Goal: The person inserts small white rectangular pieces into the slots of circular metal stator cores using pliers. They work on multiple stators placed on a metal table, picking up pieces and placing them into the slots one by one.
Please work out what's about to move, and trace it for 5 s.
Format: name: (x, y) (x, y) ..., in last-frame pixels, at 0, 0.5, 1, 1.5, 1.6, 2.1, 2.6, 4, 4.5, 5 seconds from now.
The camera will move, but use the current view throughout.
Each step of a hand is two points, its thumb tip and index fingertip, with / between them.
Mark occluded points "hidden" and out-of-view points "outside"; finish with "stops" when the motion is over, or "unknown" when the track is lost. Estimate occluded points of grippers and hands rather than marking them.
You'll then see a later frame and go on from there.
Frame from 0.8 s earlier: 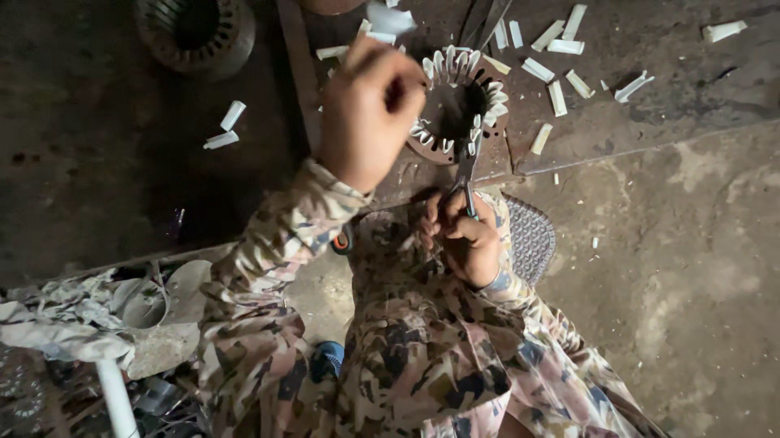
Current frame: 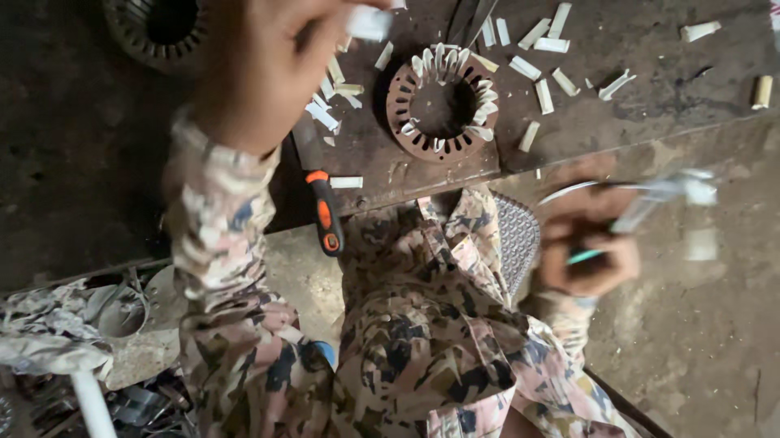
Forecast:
rusty slotted stator core: (441, 105) (441, 105) (441, 105) (441, 105) (441, 105) (442, 115) (408, 106) (430, 123) (422, 99) (429, 115)
needle-nose pliers with green grip: (631, 217) (478, 200) (557, 212) (496, 170) (493, 156) (725, 221) (577, 199) hidden (588, 213) (526, 207)
white folded insulation piece: (369, 23) (423, 126) (441, 140) hidden hidden hidden hidden hidden hidden hidden
left hand: (368, 45)/(387, 38) (419, 118)/(409, 105) (443, 141)/(442, 127) (448, 135)/(439, 96) (446, 161)/(438, 130) (423, 169)/(434, 148) (434, 157)/(435, 122) (421, 181)/(439, 154) (427, 172)/(428, 126) (424, 177)/(432, 150)
right hand: (596, 234)/(600, 216) (489, 261)/(450, 223) (525, 254)/(513, 237) (521, 232)/(476, 205) (516, 207)/(471, 187) (537, 248)/(528, 226) (579, 249)/(557, 226) (499, 233)/(497, 213) (580, 242)/(564, 216) (523, 235)/(500, 215)

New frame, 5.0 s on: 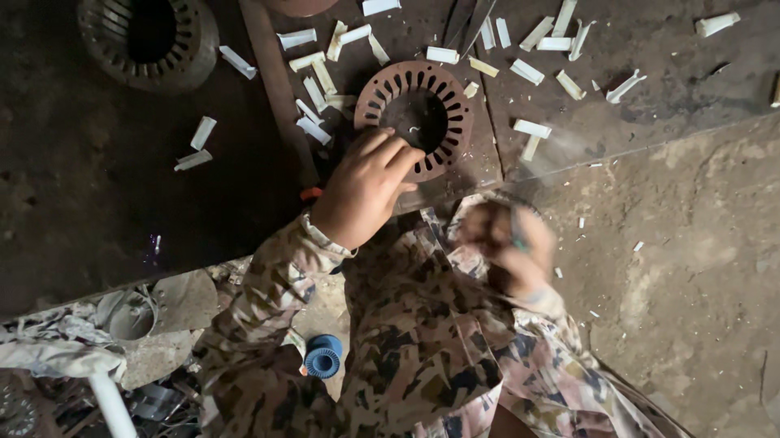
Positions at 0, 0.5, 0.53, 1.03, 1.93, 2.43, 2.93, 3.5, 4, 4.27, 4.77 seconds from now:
rusty slotted stator core: (414, 119) (405, 116) (401, 116) (329, 77) (214, 16) (214, 16) (214, 16) (214, 16) (214, 16) hidden hidden
needle-nose pliers with green grip: (518, 209) (756, 263) (753, 254) (701, 200) (409, 198) (712, 217) (563, 166) (654, 164) (575, 138) (521, 139) (466, 145)
long file with orange and black handle: (284, 112) (284, 112) (284, 112) (284, 112) (284, 112) (284, 112) (284, 112) (321, 78) (268, 174) (210, 210) (253, 244)
white folded insulation piece: (202, 133) (202, 133) (202, 133) (202, 133) (214, 167) hidden hidden hidden hidden hidden hidden
left hand: (413, 183)/(418, 156) (427, 168)/(409, 141) (420, 154)/(404, 135) (147, 94)/(114, 97) (224, 199)/(213, 179) (207, 269)/(181, 254) (388, 215)/(398, 194) (364, 216)/(326, 175) (272, 311)/(250, 300) (166, 376)/(126, 370) (247, 350)/(223, 348)
right hand: (516, 238)/(492, 219) (754, 284)/(779, 250) (746, 280)/(769, 244) (681, 207)/(676, 190) (462, 231)/(437, 229) (691, 226)/(659, 216) (566, 195)/(546, 201) (648, 180)/(623, 180) (567, 169)/(553, 175) (519, 170)/(502, 171) (461, 171)/(456, 174)

